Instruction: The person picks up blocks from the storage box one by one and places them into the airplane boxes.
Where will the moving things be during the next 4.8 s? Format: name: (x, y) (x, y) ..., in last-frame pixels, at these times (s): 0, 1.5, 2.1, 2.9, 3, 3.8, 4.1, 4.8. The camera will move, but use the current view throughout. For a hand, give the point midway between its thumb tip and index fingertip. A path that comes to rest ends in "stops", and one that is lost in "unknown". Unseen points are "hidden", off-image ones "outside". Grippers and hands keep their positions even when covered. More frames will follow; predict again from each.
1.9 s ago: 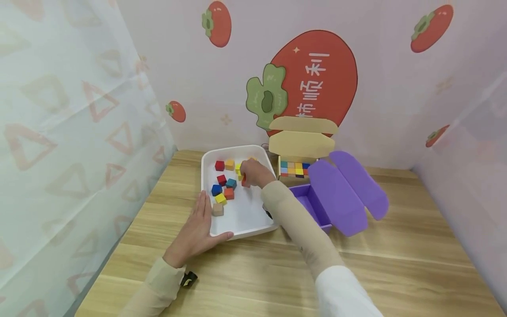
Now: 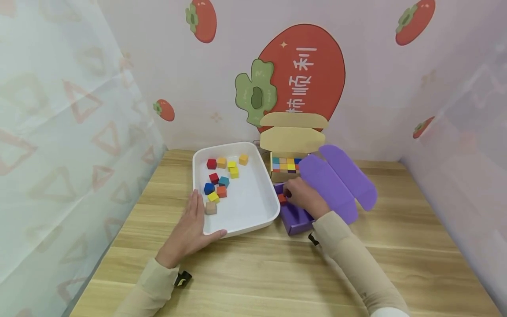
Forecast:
natural wood block: (211, 209) (211, 209) (216, 204) (283, 182) (288, 185) (283, 202) stops
right hand: (287, 199) (212, 210) (216, 207) (283, 186) (288, 189) (284, 204) (286, 196) (249, 155)

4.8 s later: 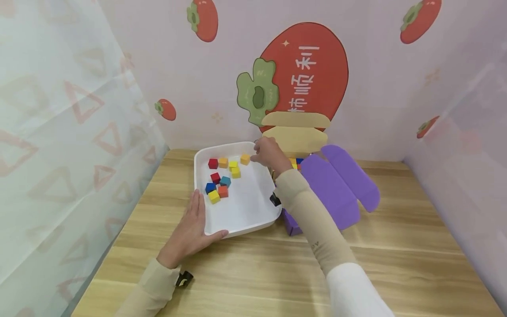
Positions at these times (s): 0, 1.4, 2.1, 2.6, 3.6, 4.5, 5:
light orange block: (246, 159) (244, 151) (280, 180) (293, 206) (288, 210) stops
right hand: (251, 155) (243, 151) (278, 185) (293, 210) (290, 211) (259, 176) (246, 169)

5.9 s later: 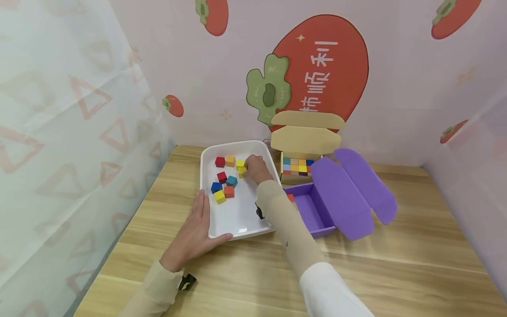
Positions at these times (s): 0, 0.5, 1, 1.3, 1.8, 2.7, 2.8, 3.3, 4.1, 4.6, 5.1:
yellow block: (242, 172) (245, 165) (270, 179) (296, 196) (302, 220) (300, 225) stops
right hand: (242, 171) (245, 165) (271, 180) (297, 199) (304, 222) (305, 226) (306, 226) (301, 216) (256, 172) (245, 161) (241, 165)

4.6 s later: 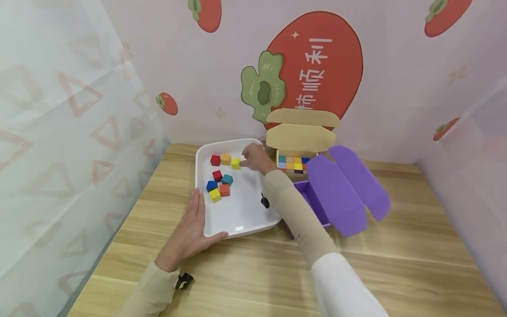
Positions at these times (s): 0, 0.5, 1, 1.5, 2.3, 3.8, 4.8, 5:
yellow block: (236, 164) (236, 163) (236, 162) (272, 169) (298, 193) hidden (293, 194) (293, 194)
right hand: (240, 159) (236, 164) (237, 163) (274, 171) (298, 199) (244, 171) (225, 180) (229, 173)

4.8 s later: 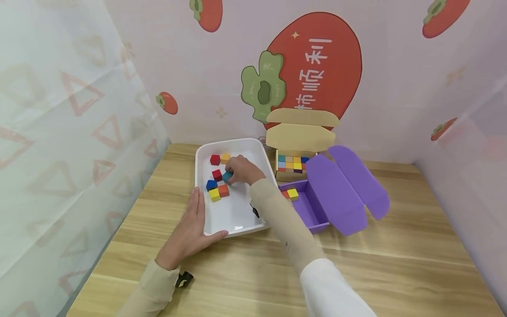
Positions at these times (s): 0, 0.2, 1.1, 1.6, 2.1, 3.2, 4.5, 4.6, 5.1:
teal block: (227, 176) (231, 170) (293, 177) (299, 199) stops
orange-red block: (223, 190) (223, 190) (223, 190) (223, 190) (223, 190) (223, 190) (265, 184) (279, 183) (302, 207)
right hand: (225, 179) (229, 172) (291, 181) (299, 202) (297, 203) (224, 187) (266, 188) (279, 189) (304, 208)

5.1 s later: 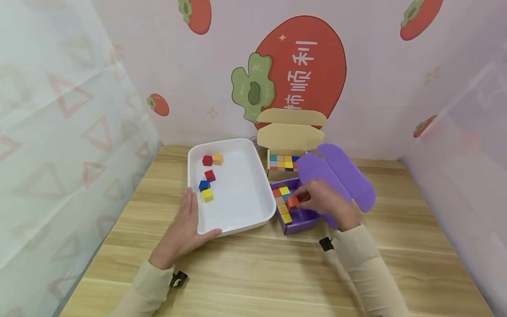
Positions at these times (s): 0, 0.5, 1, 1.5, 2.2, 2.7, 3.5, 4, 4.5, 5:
dark red block: (210, 175) (210, 175) (210, 175) (210, 175) (210, 175) (209, 175) (251, 173) (294, 180) (291, 187) hidden
right hand: (295, 205) (294, 208) (288, 198) (239, 175) (212, 174) (208, 178) (250, 175) (295, 183) (297, 184) (295, 191)

